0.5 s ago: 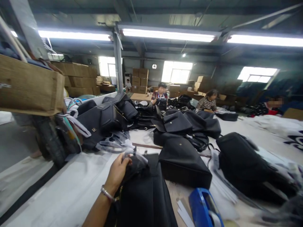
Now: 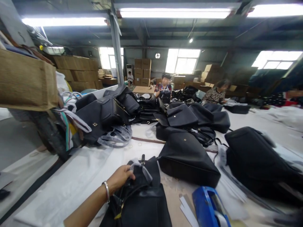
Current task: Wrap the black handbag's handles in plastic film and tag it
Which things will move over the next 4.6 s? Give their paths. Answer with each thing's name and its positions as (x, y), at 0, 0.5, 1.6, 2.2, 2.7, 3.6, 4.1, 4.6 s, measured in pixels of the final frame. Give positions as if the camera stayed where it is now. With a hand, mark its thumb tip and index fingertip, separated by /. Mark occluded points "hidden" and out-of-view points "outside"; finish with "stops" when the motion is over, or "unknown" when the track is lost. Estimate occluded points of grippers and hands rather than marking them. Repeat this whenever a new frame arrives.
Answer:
black handbag with gold zipper: (141, 199) (138, 205) (135, 206) (135, 179) (137, 182) (138, 212) (137, 224) (136, 222)
left hand: (135, 173)/(134, 178) (131, 185)/(133, 190) (119, 186)/(125, 187) (136, 146)/(136, 154) (142, 146)/(143, 150) (139, 164)/(134, 170) outside unknown

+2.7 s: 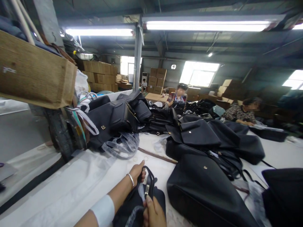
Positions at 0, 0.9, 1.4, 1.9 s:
black handbag with gold zipper: (136, 208) outside outside outside
left hand: (149, 163)/(150, 168) (149, 208)/(140, 212) unknown

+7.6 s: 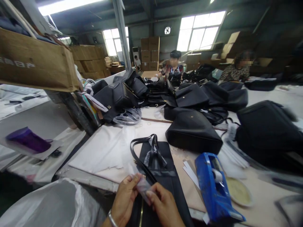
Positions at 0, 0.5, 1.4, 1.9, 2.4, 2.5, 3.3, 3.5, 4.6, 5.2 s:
black handbag with gold zipper: (159, 180) (159, 180) (159, 180) (159, 180) (153, 174) (153, 175) (146, 171) (147, 166) (149, 161) (148, 167)
translucent plastic film sleeve: (135, 173) (134, 170) (131, 164) (126, 166) (122, 167) (121, 169) (118, 166) (117, 166) (120, 158) (126, 167)
right hand: (149, 194)/(149, 200) (183, 193)/(177, 192) (161, 189)/(164, 190) (141, 199)/(142, 206) (161, 190)/(155, 185) (159, 191)/(154, 187) (141, 174)/(148, 177) (138, 176)/(145, 180) (134, 175)/(137, 176) (137, 168)/(141, 173)

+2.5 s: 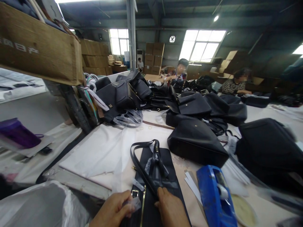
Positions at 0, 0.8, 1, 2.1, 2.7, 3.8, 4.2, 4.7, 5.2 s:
black handbag with gold zipper: (157, 186) (154, 183) (155, 178) (156, 171) (154, 177) (157, 163) (149, 168) (152, 165) (152, 163)
translucent plastic film sleeve: (124, 177) (121, 173) (121, 173) (125, 165) (129, 175) (144, 167) (154, 150) (153, 150) (149, 151)
translucent plastic film sleeve: hidden hidden hidden hidden hidden hidden hidden (96, 149) (105, 147)
left hand: (134, 205)/(132, 214) (136, 203)/(134, 210) (137, 201)/(136, 208) (137, 181)/(137, 191) (128, 191)/(131, 196) (143, 162)/(144, 172) (151, 145)/(153, 149) (90, 157)/(88, 153) (97, 155)/(97, 165)
right hand: (163, 206)/(157, 200) (149, 186)/(154, 190) (146, 189)/(151, 193) (139, 186)/(141, 187) (142, 178)/(145, 183) (149, 164)/(149, 168) (150, 149)/(155, 143) (163, 149)/(165, 144) (132, 157)/(137, 166)

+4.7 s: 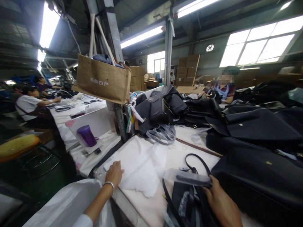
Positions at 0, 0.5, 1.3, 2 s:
black handbag with gold zipper: (188, 202) (194, 206) (198, 208) (198, 208)
translucent plastic film sleeve: (188, 178) (186, 182) (191, 191) (191, 191)
translucent plastic film sleeve: (130, 161) (138, 162) (153, 175) (147, 208)
left hand: (125, 168)/(124, 163) (131, 169)/(130, 179) (153, 186)/(153, 200) unknown
right hand: (207, 186)/(209, 177) (167, 186)/(173, 201) (152, 184)/(152, 193) outside

